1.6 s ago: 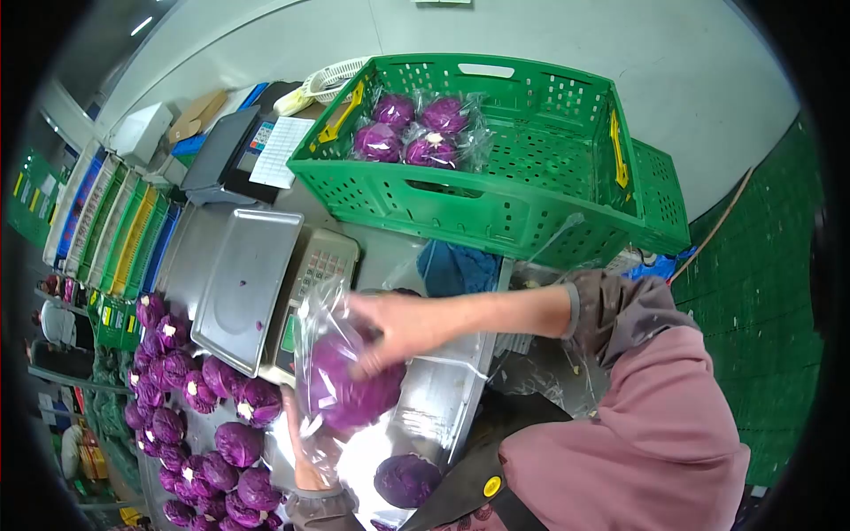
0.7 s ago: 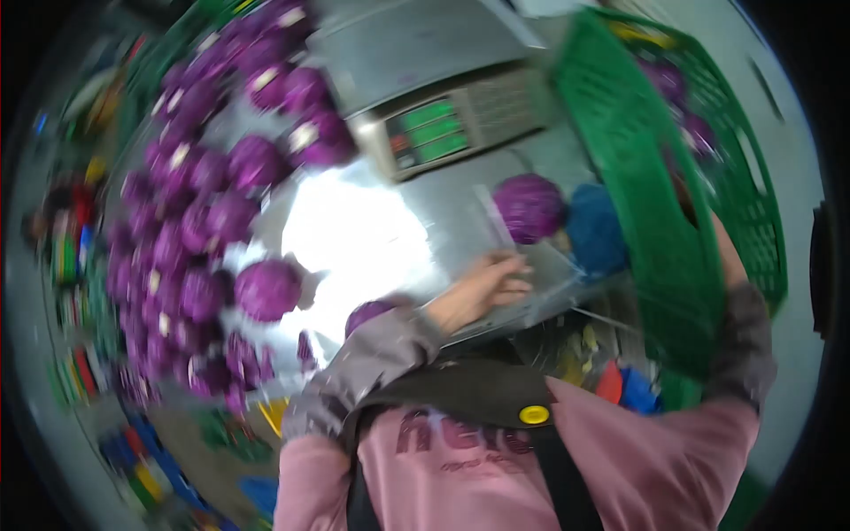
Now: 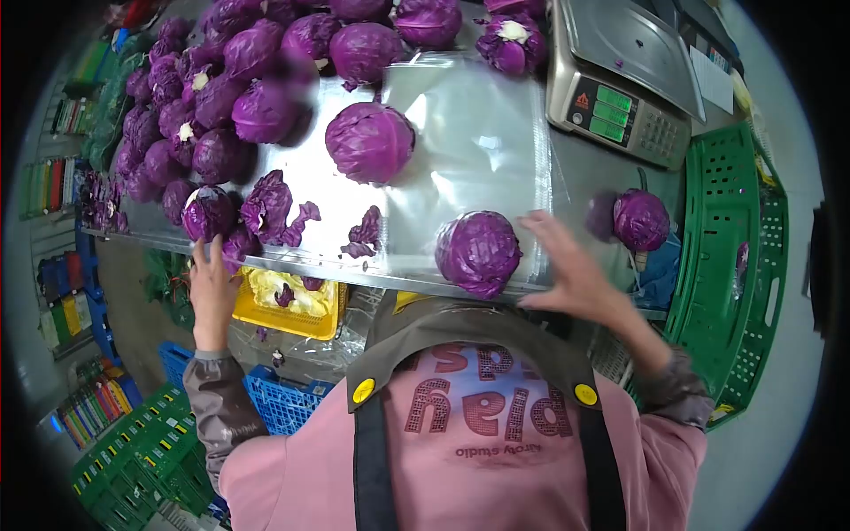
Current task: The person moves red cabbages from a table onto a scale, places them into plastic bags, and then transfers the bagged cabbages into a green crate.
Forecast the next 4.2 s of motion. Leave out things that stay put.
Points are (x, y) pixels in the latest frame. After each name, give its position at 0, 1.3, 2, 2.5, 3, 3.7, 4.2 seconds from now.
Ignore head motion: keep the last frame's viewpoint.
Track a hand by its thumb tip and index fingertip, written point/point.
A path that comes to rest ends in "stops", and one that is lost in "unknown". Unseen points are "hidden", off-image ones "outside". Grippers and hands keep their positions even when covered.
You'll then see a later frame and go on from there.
dark red cabbage with loose leaves: (478, 252) (305, 220) stops
bright red cabbage: hidden (154, 167) (177, 116) (178, 114) (160, 107) (411, 128) (619, 215)
left hand: (235, 273)/(223, 242) (170, 195)/(175, 196) (182, 107)/(163, 108) (154, 108)/(147, 120) (139, 113)/(159, 108) (209, 140)/(286, 97) (455, 238)/(468, 225)
right hand: (527, 295)/(528, 222) (314, 214)/(312, 177) (320, 197)/(315, 175) (316, 203)/(310, 180) (318, 198)/(313, 180) (474, 83)/(402, 95) (670, 222)/(603, 196)

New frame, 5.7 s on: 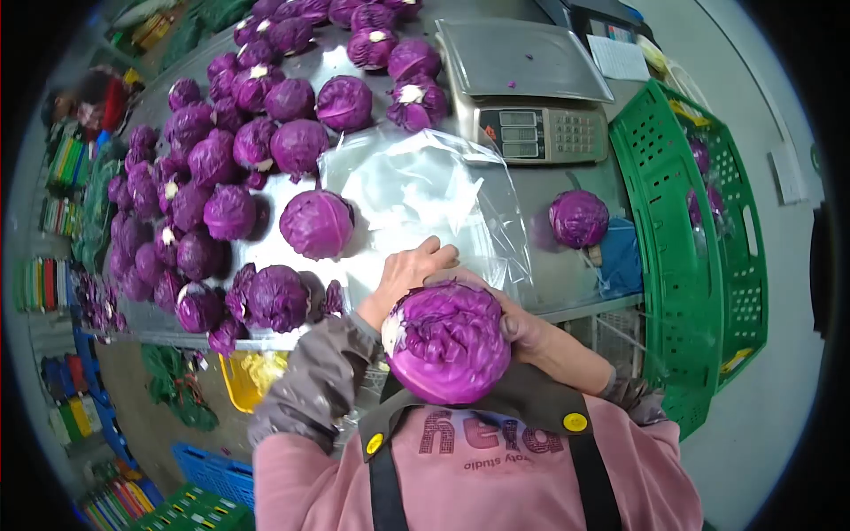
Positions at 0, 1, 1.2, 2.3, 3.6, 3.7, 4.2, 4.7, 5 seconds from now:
red cabbage: (579, 219) (579, 219) (578, 209) (505, 273) (467, 227) (473, 233) stops
bright red cabbage: (448, 341) (504, 185) stops
clear plastic bag: (432, 212) (561, 216) (563, 231) (535, 249) (494, 242) (493, 244) (499, 246) stops
left hand: (443, 270)/(450, 255) (537, 149)/(545, 163) (536, 175)/(538, 185) (512, 297)/(525, 279) (458, 301)/(471, 306) (446, 304)/(461, 306) (441, 310)/(457, 313) (447, 310)/(462, 316) (457, 316)/(467, 313)
right hand: (506, 327)/(438, 274) (598, 225)/(617, 188) (580, 229)/(595, 185) (537, 255)/(505, 265) (477, 260)/(499, 235) (488, 285)/(493, 259) (463, 343)/(470, 329) (464, 333)/(469, 322) (566, 383)/(561, 375)

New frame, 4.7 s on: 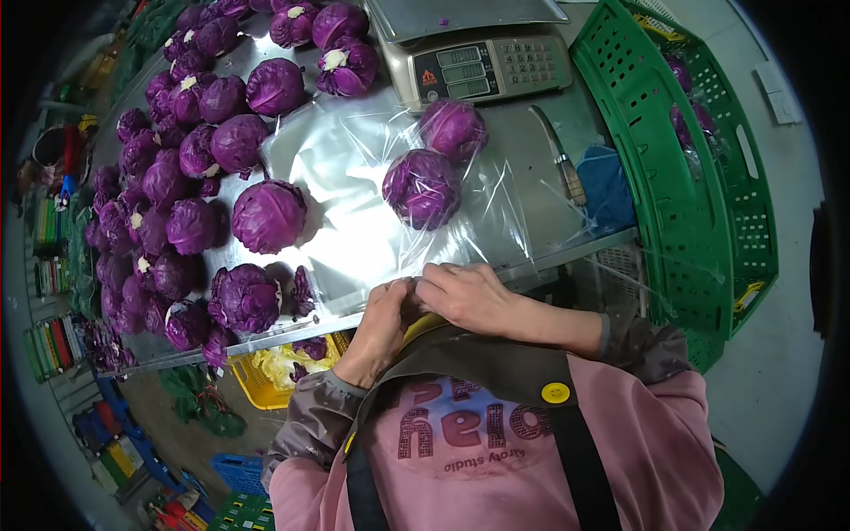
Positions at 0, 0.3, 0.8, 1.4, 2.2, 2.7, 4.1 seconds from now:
red cabbage: (421, 189) (421, 189) (421, 189) (484, 188) (478, 241) (458, 217) hidden
bright red cabbage: (453, 130) (453, 130) (453, 130) (543, 196) (526, 191) (497, 178) (725, 207)
clear plastic bag: (454, 202) (457, 201) (461, 196) (515, 175) (498, 219) (495, 195) (734, 194)
left hand: (407, 281)/(426, 283) (417, 286)/(431, 279) (429, 262)/(452, 237) (385, 141)/(432, 168) (434, 236)/(421, 225) (480, 242)/(451, 182) (755, 177)/(753, 170)
right hand: (429, 302)/(431, 289) (563, 336)/(556, 328) (508, 229)/(490, 214) (612, 126)/(579, 154) (555, 192)/(557, 177) (508, 150)/(498, 139) (725, 213)/(727, 198)

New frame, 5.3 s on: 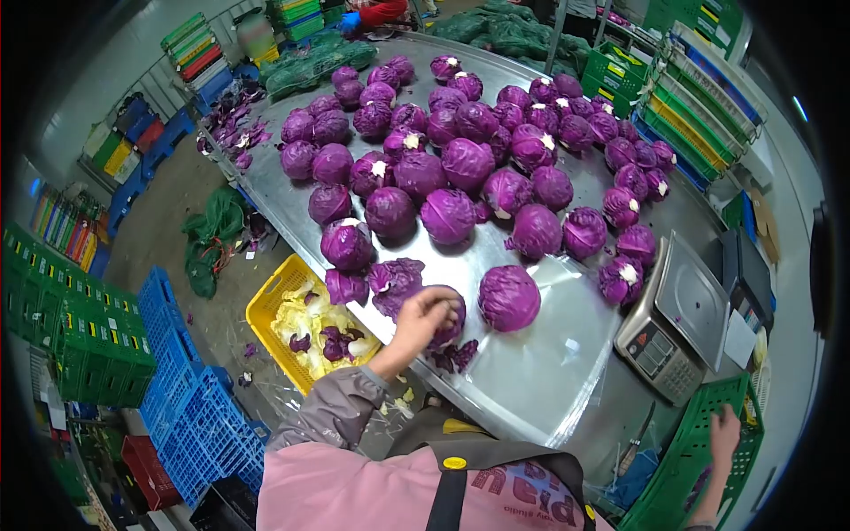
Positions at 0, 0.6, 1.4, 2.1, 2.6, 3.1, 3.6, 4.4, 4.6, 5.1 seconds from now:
red cabbage with white stem: (373, 119) (376, 110) (407, 117) (563, 196) (703, 300) (701, 318) stops
veined red cabbage: (475, 122) (475, 122) (475, 122) (475, 122) (478, 121) (484, 107) (648, 348) (618, 457) (587, 455) (620, 433)
clear plastic bag: (545, 352) (545, 352) (545, 352) (545, 352) (545, 352) (545, 352) (545, 352) (566, 365) (594, 378) (636, 415)
left hand: (447, 306)/(455, 297) (391, 120)/(377, 113) (415, 109)/(390, 103) (555, 210)/(571, 177) (491, 133)/(490, 99) (462, 79)/(483, 98) (607, 304)/(607, 304) (551, 377)/(560, 374) (591, 404)/(595, 402) (589, 449)/(611, 444)
right hand: (716, 418)/(723, 408) (635, 386)/(642, 372) (622, 384)/(630, 377) (565, 235)/(588, 200) (716, 303)/(721, 310) (714, 305)/(735, 303) (684, 359)/(652, 332) (644, 464)/(615, 432) (605, 461)/(588, 424) (625, 432)/(634, 425)

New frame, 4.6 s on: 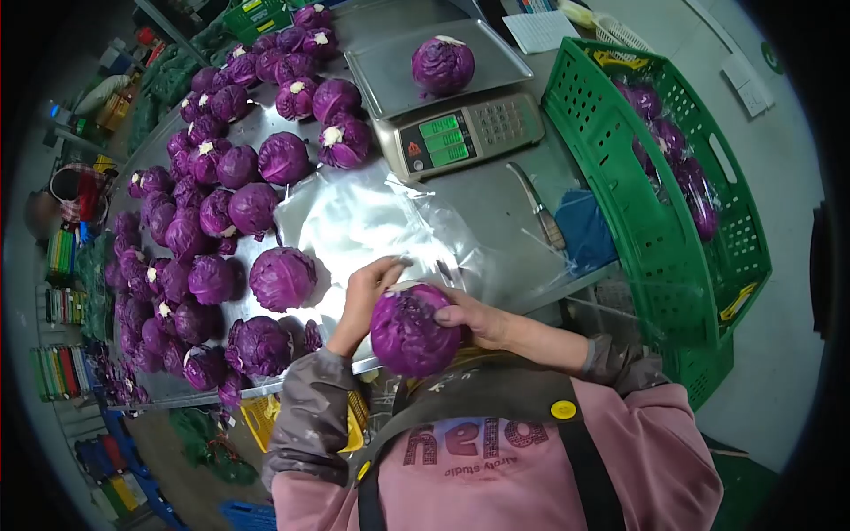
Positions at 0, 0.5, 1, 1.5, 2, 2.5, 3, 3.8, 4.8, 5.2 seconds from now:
red cabbage with white stem: (442, 65) (442, 65) (442, 65) (442, 65) (476, 70) (485, 260) (461, 232) (445, 236) (448, 246) (448, 246)
veined red cabbage: (416, 329) (473, 245) (472, 189) (465, 188) stops
clear plastic bag: (392, 239) (469, 212) (475, 230) (470, 218) (474, 221) (472, 223) (453, 211) (469, 230) (467, 253) (479, 249)
left hand: (397, 269)/(406, 258) (450, 298)/(462, 273) (456, 308)/(451, 314) (451, 287)/(441, 292) (448, 283)/(435, 279) (439, 268)/(429, 281) (459, 283)/(451, 290) (453, 308)/(449, 320) (425, 314)/(443, 320) (422, 300)/(425, 266)
right hand: (438, 316)/(405, 293) (473, 241)/(491, 214) (491, 207)/(488, 199) (454, 70)/(486, 36) (506, 38)/(486, 44) (520, 230)/(488, 228) (483, 209)/(471, 214) (433, 254)/(476, 212) (488, 363)/(489, 357) (573, 271)/(568, 239)

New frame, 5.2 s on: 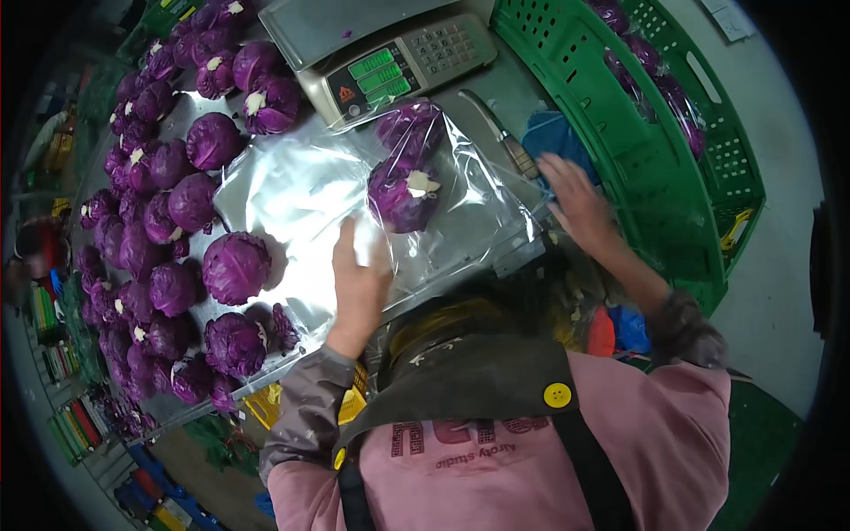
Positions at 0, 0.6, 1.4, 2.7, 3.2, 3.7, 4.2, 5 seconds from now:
red cabbage with white stem: (404, 194) (386, 248) (419, 242) (682, 56) (651, 81) hidden hidden hidden
veined red cabbage: (410, 130) (473, 283) (444, 176) (712, 119) (678, 144) (699, 128) hidden hidden
clear plastic bag: (438, 192) (410, 216) (427, 212) (713, 77) (675, 111) (687, 108) hidden hidden
left hand: (384, 261)/(377, 224) (267, 137)/(291, 153) (378, 257)/(401, 270) (689, 1)/(690, 32) (702, 73)/(682, 64) (490, 174)/(490, 171) (312, 289)/(316, 273) (179, 262)/(183, 251)
right hand: (552, 203)/(542, 167) (497, 56)/(483, 99) (472, 165)/(483, 161) (743, 116)/(713, 115) (692, 136)/(689, 132) (561, 235)/(561, 185) (568, 246)/(563, 237) (257, 135)/(241, 105)

